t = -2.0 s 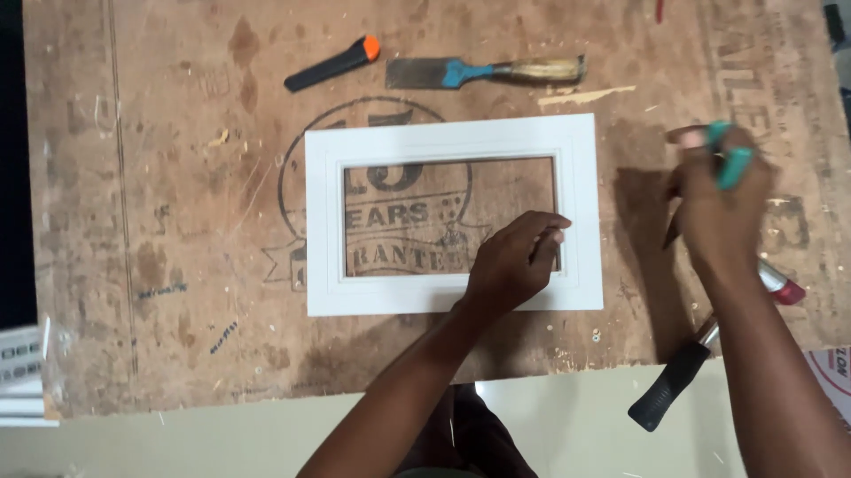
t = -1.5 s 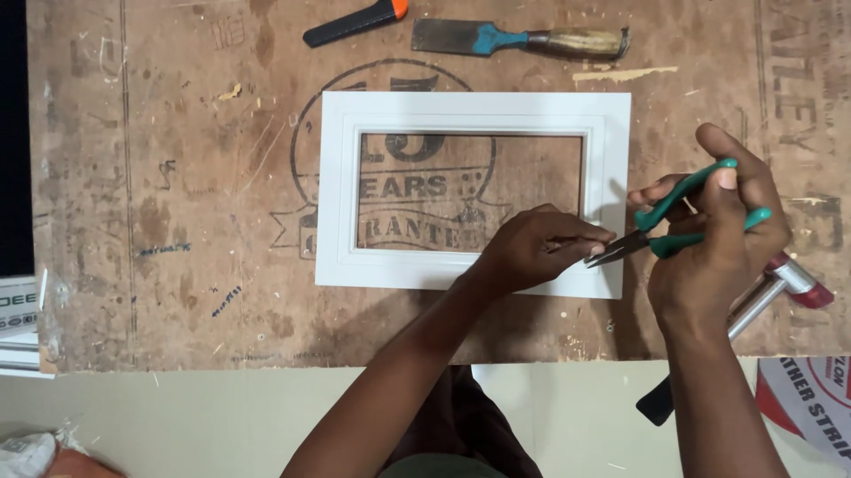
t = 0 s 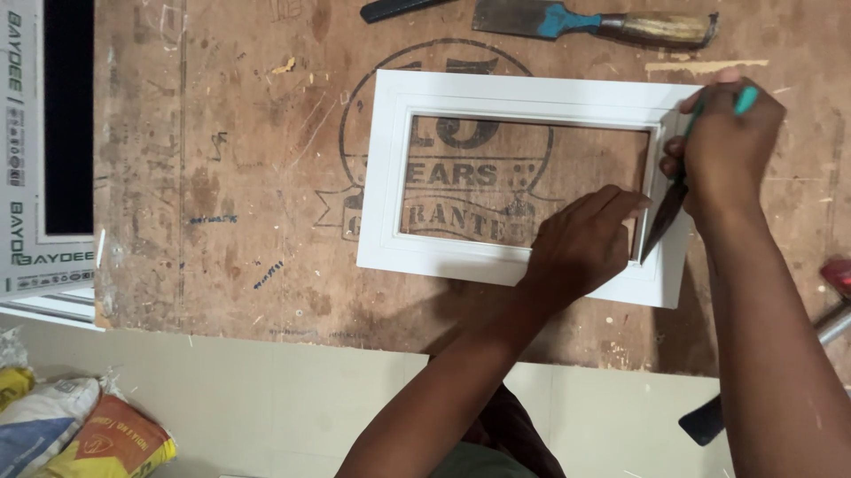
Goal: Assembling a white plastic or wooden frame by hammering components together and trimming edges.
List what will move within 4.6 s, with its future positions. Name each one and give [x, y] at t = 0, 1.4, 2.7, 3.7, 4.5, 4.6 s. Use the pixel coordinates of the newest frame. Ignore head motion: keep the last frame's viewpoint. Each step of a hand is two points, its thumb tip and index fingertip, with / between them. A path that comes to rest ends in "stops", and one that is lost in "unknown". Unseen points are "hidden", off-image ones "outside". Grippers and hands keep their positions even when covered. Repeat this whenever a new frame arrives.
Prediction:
green-handled long-nose pliers: [690, 166] [794, 188] [725, 243] [796, 215] [787, 234] [750, 241]
left hand: [611, 223]/[642, 202] [614, 215]/[639, 201] [658, 267]/[672, 247] [633, 237]/[666, 221] [637, 219]/[654, 215] [646, 236]/[658, 231]
right hand: [727, 64]/[690, 109] outside/[849, 139] [810, 227]/[683, 227] outside outside/[809, 200] outside/[767, 205]

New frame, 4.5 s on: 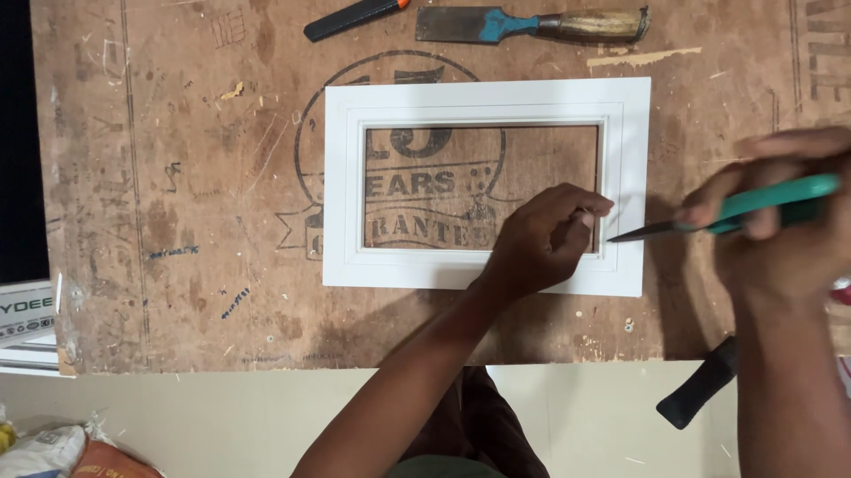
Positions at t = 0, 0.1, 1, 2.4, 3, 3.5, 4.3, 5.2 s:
green-handled long-nose pliers: [718, 219] [685, 228] [661, 248] [651, 210] [651, 218] [669, 250] [651, 142] [725, 232]
left hand: [587, 216]/[603, 211] [599, 232]/[609, 226] [600, 223]/[604, 224] [619, 251]/[613, 233] [618, 257]/[610, 237] [582, 243]/[614, 221] [569, 236]/[597, 207] [568, 242]/[624, 179]
right hand: outside/[734, 186] [834, 165]/[698, 193] [727, 174]/[644, 237] [725, 101]/[649, 165] [711, 133]/[637, 178] [751, 205]/[660, 264] outside/[668, 58] outside/[783, 202]

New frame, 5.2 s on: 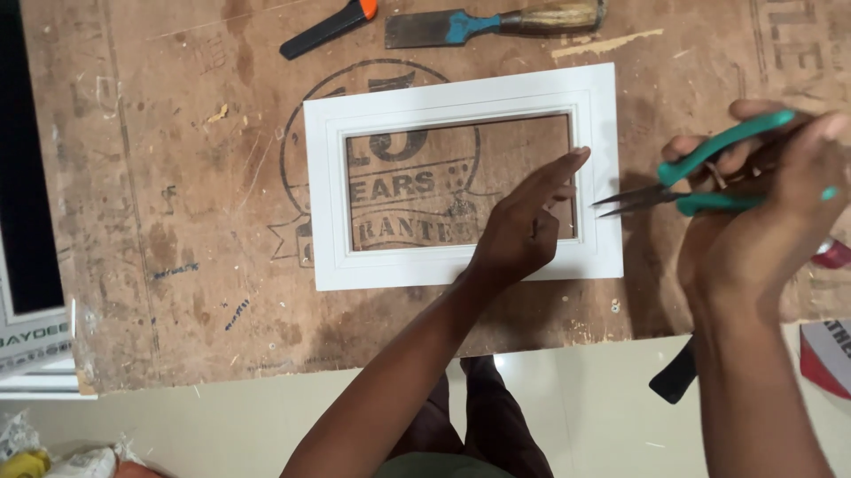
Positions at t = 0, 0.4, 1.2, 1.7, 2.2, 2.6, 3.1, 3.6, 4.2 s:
white rectangular frame: [461, 182] [461, 182] [466, 203] [472, 205] [480, 201] [484, 200] [479, 204] [483, 205] [454, 222]
green-handled long-nose pliers: [678, 190] [653, 233] [604, 229] [616, 214] [673, 226] [637, 153] [703, 164] [695, 240] [695, 240]
red-tipped mallet with black grip: [691, 358] [691, 358] [691, 358] [691, 358] [691, 358] [691, 358] [691, 358] [691, 358] [755, 308]
left hand: [536, 221]/[579, 152] [549, 225]/[591, 205] [590, 296]/[591, 242] [597, 282]/[600, 232] [604, 282]/[601, 229] [607, 285]/[601, 235] [594, 287]/[597, 230] [588, 276]/[593, 235] [519, 49]/[533, 3]
right hand: [822, 154]/[731, 153] [795, 221]/[717, 200] [701, 228]/[698, 204] [706, 214]/[701, 190] [753, 212]/[725, 234] [695, 54]/[673, 96] [785, 52]/[730, 98] [767, 166]/[791, 157] [672, 339]/[733, 320]

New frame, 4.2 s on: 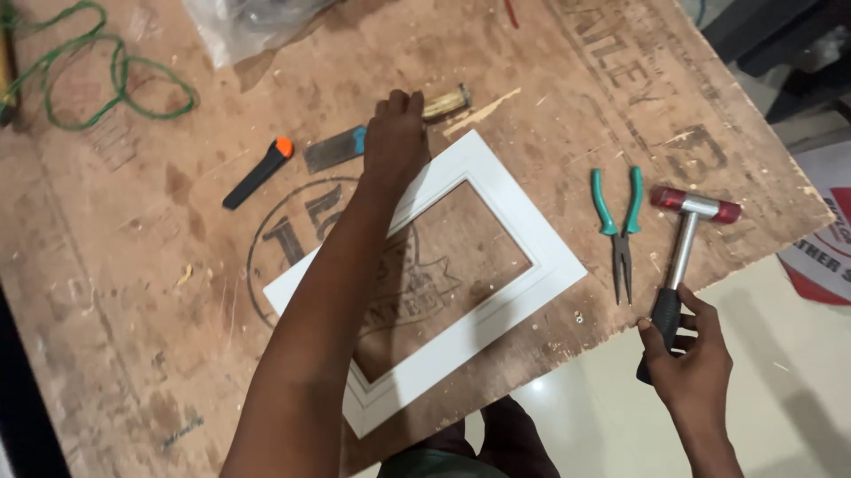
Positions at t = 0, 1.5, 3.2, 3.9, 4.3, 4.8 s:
wood-handled chisel: [388, 130] [522, 249] [555, 302] [605, 356] [546, 208] [496, 220]
red-tipped mallet with black grip: [675, 279] [663, 278] hidden [633, 325] [558, 340] [569, 297]
left hand: [421, 128]/[419, 92] [584, 265]/[543, 262] [635, 348]/[634, 315] [673, 445]/[735, 414] [647, 239]/[641, 191] [575, 249]/[553, 251]
right hand: [641, 325]/[682, 291] [642, 324]/[674, 307] unknown

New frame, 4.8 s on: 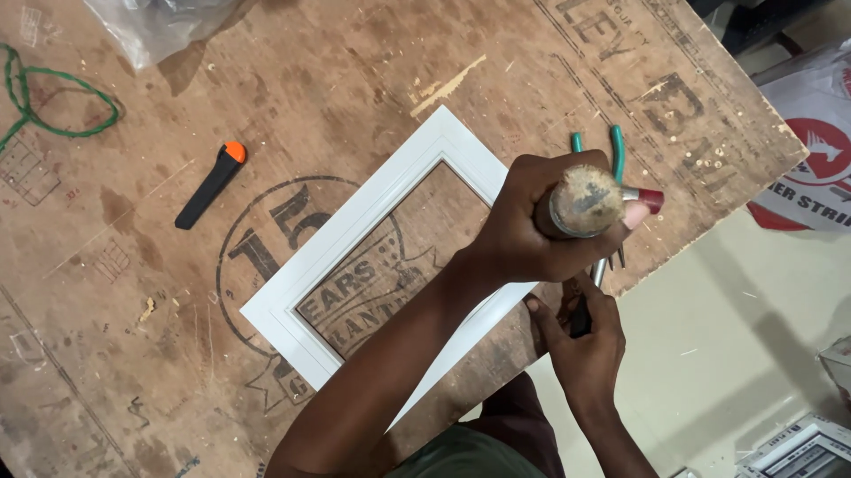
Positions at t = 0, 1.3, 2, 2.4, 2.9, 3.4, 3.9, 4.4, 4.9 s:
green-handled long-nose pliers: [602, 186] [602, 186] [602, 186] [602, 186] [602, 186] [623, 178] [653, 236] [583, 233] [556, 236]
wood-handled chisel: [566, 212] [618, 241] [666, 188] [691, 76] [362, 102] [375, 111] stops
red-tipped mallet with black grip: [600, 270] hidden hidden [760, 267] [661, 236] stops
left hand: [633, 226]/[604, 230] [679, 275]/[694, 201] [794, 199]/[804, 160] [741, 91]/[737, 38] [435, 97]/[441, 53] [532, 225]/[531, 213] [527, 273]/[533, 267] [570, 272]/[557, 239] [554, 266]/[553, 236]

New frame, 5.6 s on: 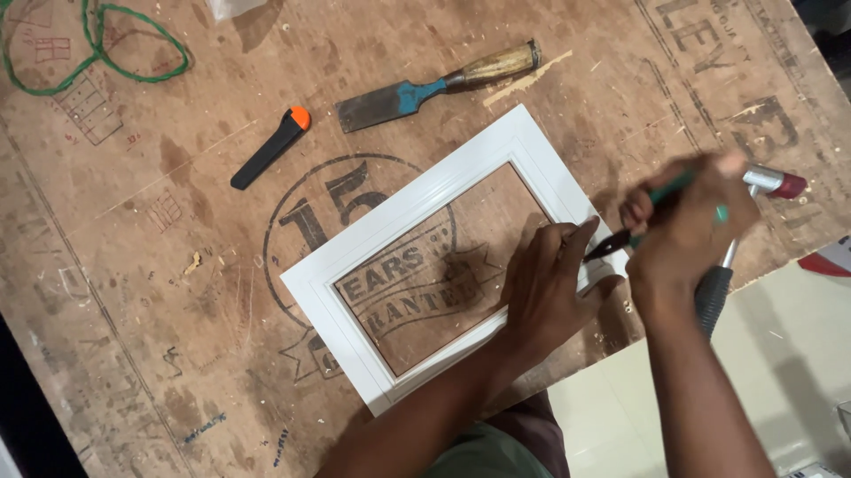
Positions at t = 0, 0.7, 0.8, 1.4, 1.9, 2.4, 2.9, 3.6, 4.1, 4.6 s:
white rectangular frame: [456, 267] [463, 267] [459, 265] [458, 272] [454, 273] [451, 271] [442, 261] [454, 248] [462, 267] [456, 271]
green-handled long-nose pliers: [641, 231] [685, 195] [690, 197] [735, 242] [729, 283] [666, 274] [587, 260] [605, 249] [665, 220] [749, 221]
left hand: [615, 284]/[594, 219] [614, 282]/[595, 223] [613, 280]/[596, 222] [612, 276]/[597, 227] [615, 286]/[604, 269] [546, 254]/[556, 242] [572, 269]/[573, 239] [602, 271]/[601, 247] [611, 298]/[587, 221] [606, 291]/[582, 236]
right hand: [731, 167]/[668, 187] [802, 99]/[720, 136] [808, 132]/[728, 149] outside/[816, 214] outside/[835, 257] [813, 288]/[749, 252] [656, 267]/[655, 242] [703, 259]/[675, 254] [774, 146]/[733, 179] outside/[834, 163]

